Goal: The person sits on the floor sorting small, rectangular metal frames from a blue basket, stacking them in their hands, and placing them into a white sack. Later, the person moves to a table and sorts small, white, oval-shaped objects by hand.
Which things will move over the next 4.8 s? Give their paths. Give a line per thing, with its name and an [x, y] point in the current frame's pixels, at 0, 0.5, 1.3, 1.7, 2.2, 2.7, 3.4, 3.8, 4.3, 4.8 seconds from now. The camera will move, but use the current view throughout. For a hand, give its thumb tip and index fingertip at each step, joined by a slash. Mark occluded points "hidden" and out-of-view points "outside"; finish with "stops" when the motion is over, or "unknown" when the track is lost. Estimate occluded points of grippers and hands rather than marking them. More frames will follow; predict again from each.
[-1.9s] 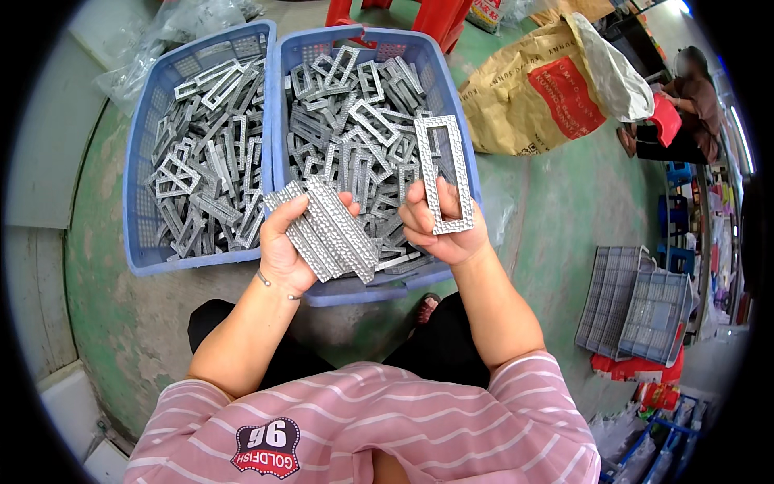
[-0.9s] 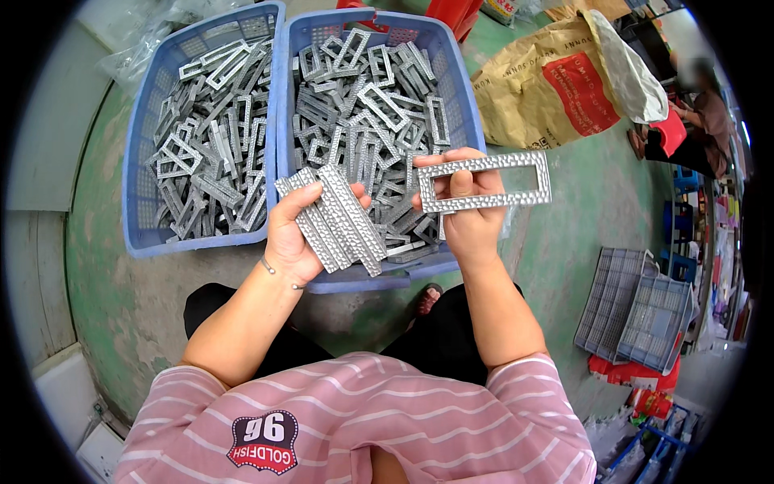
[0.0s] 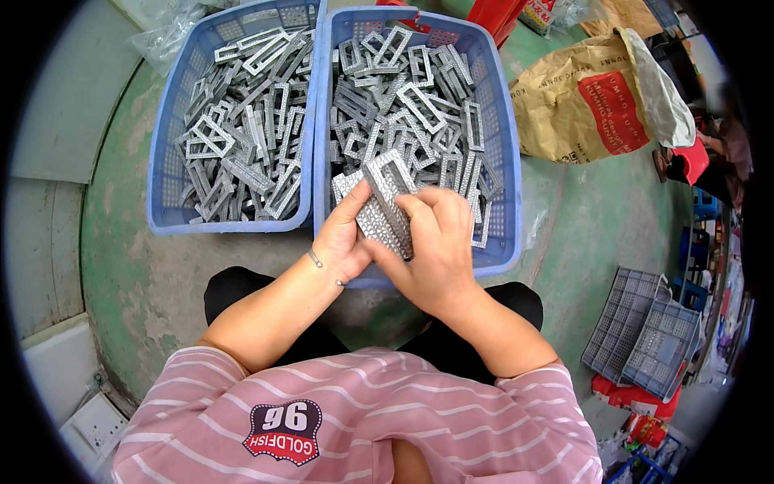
stack of metal frames: [374, 215] [409, 217] [701, 97] hidden hidden hidden hidden hidden hidden hidden
white and yellow sack: [599, 102] [599, 102] [599, 102] [599, 102] [568, 132] [574, 136] [585, 154] stops
rectangular metal frame: hidden hidden hidden hidden [396, 213] [397, 206] [409, 169] [410, 175] [370, 223] [376, 209]
left hand: [364, 176]/[394, 178] [405, 219]/[418, 182] [347, 154]/[354, 151] [320, 170]/[328, 166] [381, 204]/[358, 190] [396, 208]/[383, 209] [394, 174]/[392, 157] [367, 165]/[398, 154] [367, 180]/[401, 185] [339, 151]/[418, 170]
right hand: [380, 246]/[409, 191] [403, 217]/[402, 185] [705, 85]/[704, 83] [603, 87]/[617, 88] [579, 103]/[576, 109] [540, 161]/[539, 164] [506, 168]/[506, 148] [467, 183]/[462, 166] [461, 167]/[449, 149] [454, 194]/[450, 190]

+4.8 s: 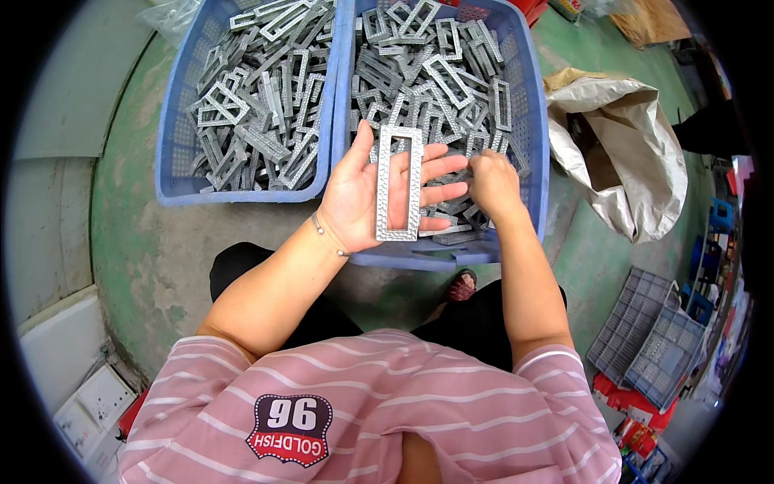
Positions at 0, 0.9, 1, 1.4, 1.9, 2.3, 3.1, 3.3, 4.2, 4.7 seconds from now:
rectangular metal frame: [399, 184] [376, 167] [376, 165] [378, 166] [365, 157] [368, 161] [372, 165] [371, 163] [363, 157] [370, 164]
rectangular metal frame: hidden [414, 151] [419, 155] [418, 158] [407, 156] [409, 167] [449, 149] [448, 143] [441, 138] [382, 179]
left hand: [362, 119]/[446, 146] [407, 170]/[400, 122] [411, 169]/[400, 112] [411, 167]/[399, 116] [379, 130]/[385, 116] [404, 144]/[390, 122] [378, 127]/[404, 132] [380, 129]/[401, 125] [379, 130]/[386, 119] [369, 135]/[394, 137]
right hand: [479, 174]/[475, 169] [450, 179]/[453, 159] [453, 176]/[459, 160] [454, 174]/[459, 158] [417, 208]/[435, 188] [408, 230]/[424, 205] [481, 157]/[486, 143] [482, 155]/[489, 140] [479, 149]/[471, 134] [416, 199]/[407, 193]

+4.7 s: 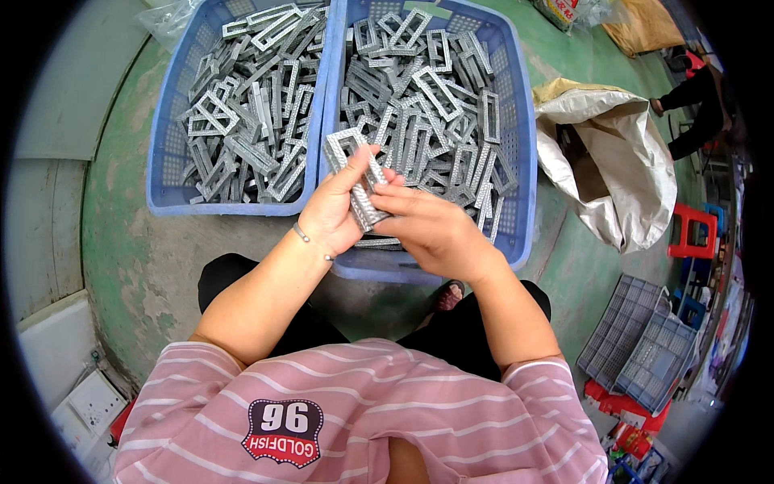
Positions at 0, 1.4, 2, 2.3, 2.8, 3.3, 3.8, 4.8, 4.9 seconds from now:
stack of metal frames: hidden [360, 175] [365, 188] [369, 184] [359, 175] [365, 191] [362, 182] [359, 187] [363, 189]
rectangular metal frame: hidden [416, 165] [436, 173] [427, 173] [411, 155] [385, 174] [384, 166] hidden hidden
left hand: [356, 149]/[381, 151] [388, 171]/[383, 145] [365, 152]/[396, 174] [398, 180]/[398, 170] [386, 163]/[388, 151] [374, 162]/[400, 163] [357, 161]/[385, 159] [383, 167]/[388, 156] [386, 170]/[392, 157]
right hand: [401, 214]/[392, 209] [423, 170]/[409, 159] [434, 177]/[401, 151] [428, 171]/[412, 157] [430, 167]/[433, 140] [399, 200]/[406, 175] [389, 201]/[405, 182] [439, 185]/[445, 162] [441, 186]/[447, 163]

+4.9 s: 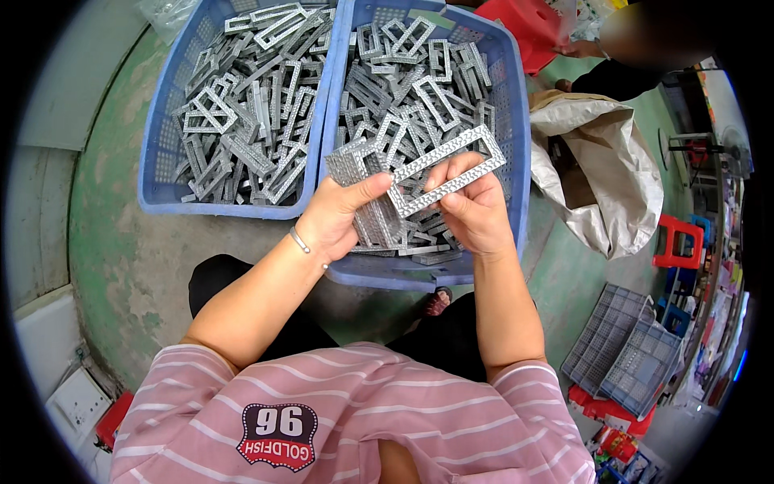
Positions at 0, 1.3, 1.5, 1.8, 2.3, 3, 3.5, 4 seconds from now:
stack of metal frames: [364, 195] [364, 198] [370, 222] [363, 203] [364, 199] [368, 197] [360, 196] [370, 203]
rectangular metal frame: [446, 171] [441, 185] [391, 226] [369, 204] [367, 199] [372, 199] hidden hidden
rectangular metal frame: hidden hidden hidden hidden [436, 155] [435, 178] [419, 185] [413, 177]
left hand: [389, 177]/[393, 165] [379, 175]/[392, 165] [379, 188]/[404, 195] [359, 176]/[387, 168] [355, 174]/[387, 155] [352, 168]/[394, 153] [347, 191]/[397, 150] [373, 178]/[396, 162]
right hand: [442, 195]/[448, 172] [444, 188]/[442, 175] [415, 218]/[397, 224] [433, 146]/[447, 139] [448, 169]/[479, 146] [443, 188]/[464, 174] [447, 180]/[420, 194] [425, 198]/[434, 176]

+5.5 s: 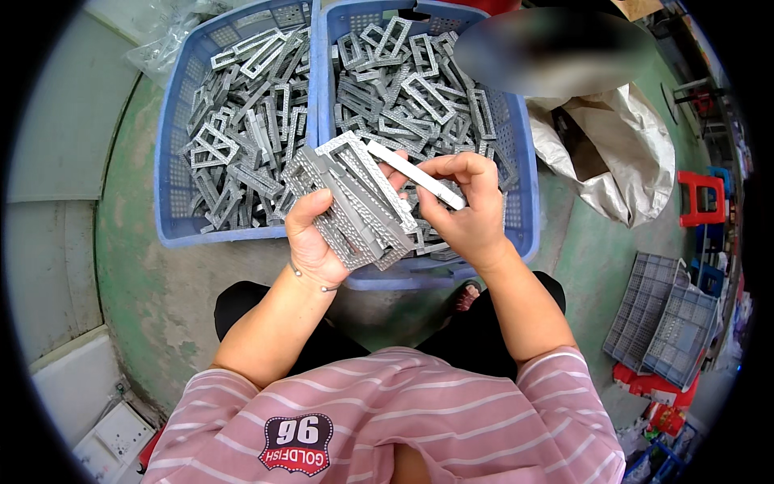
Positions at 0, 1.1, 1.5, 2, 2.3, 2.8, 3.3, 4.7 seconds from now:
stack of metal frames: [350, 202] [332, 191] [333, 189] [337, 188] [369, 203] [388, 216] [412, 195] hidden
rectangular metal frame: [415, 174] [409, 149] [405, 143] [403, 161] [393, 189] hidden hidden hidden
left hand: [324, 187]/[379, 147] [306, 178]/[350, 140] [303, 177]/[345, 130] [314, 183]/[358, 142] [360, 186]/[385, 166] [402, 214]/[381, 184] [407, 231]/[402, 174] [349, 169]/[350, 159]
right hand: [422, 189]/[444, 164] [446, 163]/[444, 146] [447, 179]/[464, 130] [422, 191]/[416, 151] [379, 244]/[399, 171] [380, 239]/[382, 189] [420, 193]/[399, 176] [497, 169]/[493, 164]

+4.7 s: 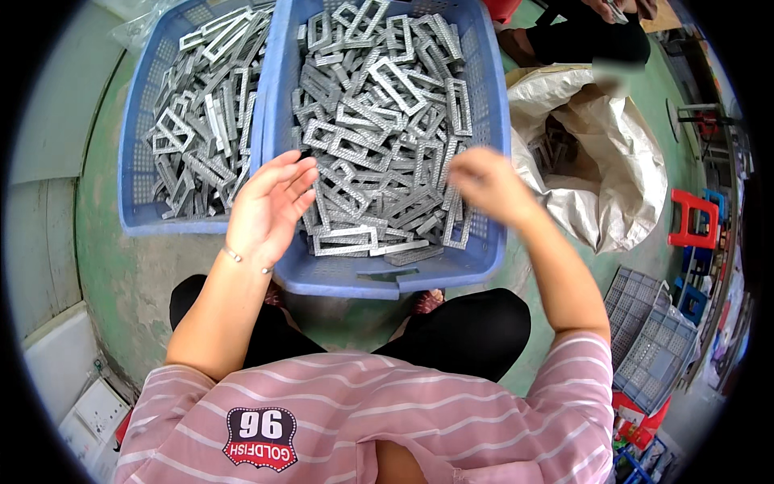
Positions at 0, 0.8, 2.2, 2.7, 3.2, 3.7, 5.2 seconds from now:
rectangular metal frame: hidden [356, 187] [303, 215] [297, 202] [283, 204] [277, 198] [248, 187]
rectangular metal frame: hidden hidden [369, 152] [382, 161] [297, 200] hidden hidden
rectangular metal frame: hidden hidden hidden hidden hidden [399, 160] [335, 160]
left hand: [288, 168]/[295, 155] [288, 163]/[329, 164] [318, 178]/[332, 187] [314, 197]/[313, 168] [301, 182]/[314, 161] [293, 169]/[292, 170] [253, 156]/[255, 160]
right hand: [466, 171]/[461, 165] [385, 199]/[389, 175] [382, 157]/[376, 145] [412, 133]/[382, 128] [404, 179]/[391, 144] [402, 167]/[413, 154] [360, 166]/[357, 170]

